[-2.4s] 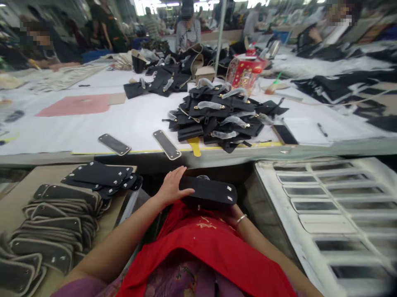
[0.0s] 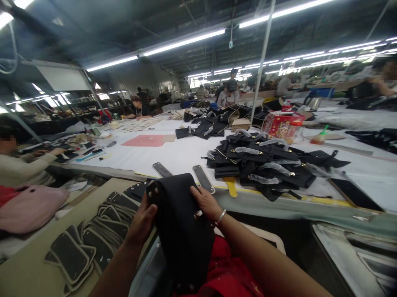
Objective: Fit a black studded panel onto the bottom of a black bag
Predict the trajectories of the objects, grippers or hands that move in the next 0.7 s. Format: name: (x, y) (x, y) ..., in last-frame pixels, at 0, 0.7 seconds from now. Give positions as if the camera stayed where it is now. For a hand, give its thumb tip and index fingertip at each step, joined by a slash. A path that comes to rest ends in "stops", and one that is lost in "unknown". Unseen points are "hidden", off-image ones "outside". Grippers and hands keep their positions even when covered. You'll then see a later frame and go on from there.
black bag with studded bottom panel: (182, 229) (204, 246)
left hand: (156, 202)/(152, 184) (198, 201)/(196, 195)
right hand: (189, 188)/(185, 193) (198, 211)/(211, 216)

